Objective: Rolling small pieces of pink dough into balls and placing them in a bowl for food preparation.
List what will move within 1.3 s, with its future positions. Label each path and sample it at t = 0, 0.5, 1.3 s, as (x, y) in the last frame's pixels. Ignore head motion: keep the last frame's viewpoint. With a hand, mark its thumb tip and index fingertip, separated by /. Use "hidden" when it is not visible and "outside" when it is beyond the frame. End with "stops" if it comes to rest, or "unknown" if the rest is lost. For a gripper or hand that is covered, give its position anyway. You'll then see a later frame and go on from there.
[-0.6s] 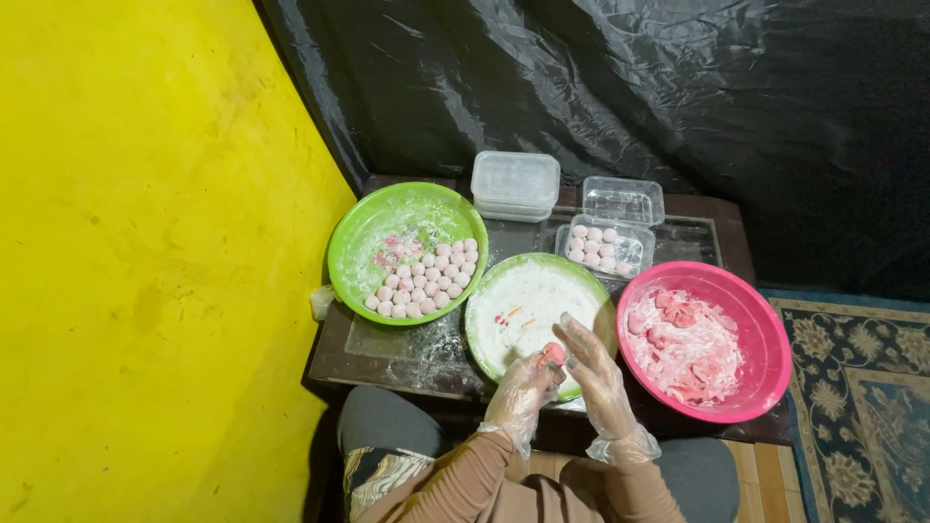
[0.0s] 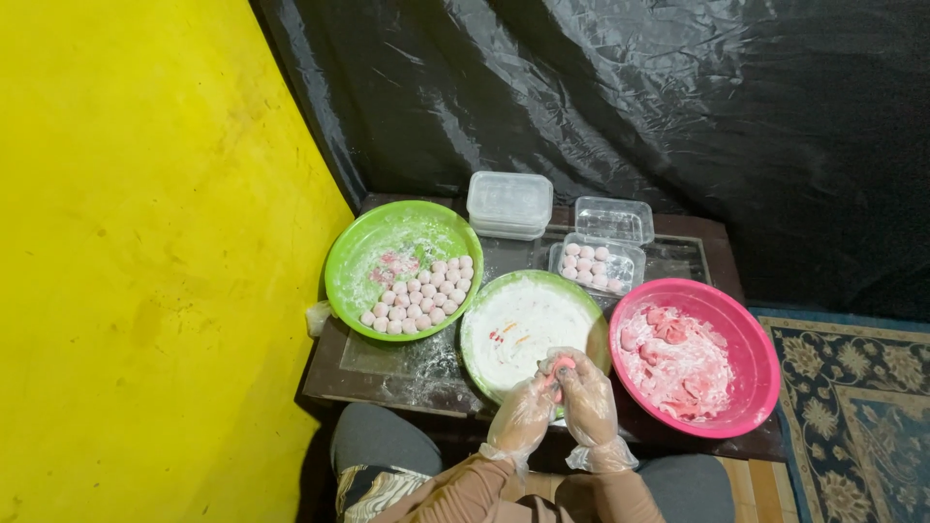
left hand: (551, 388)/(562, 383) (558, 377)/(573, 396) (538, 423)/(558, 386)
right hand: (558, 364)/(549, 356) (585, 346)/(556, 346) (574, 349)/(563, 359)

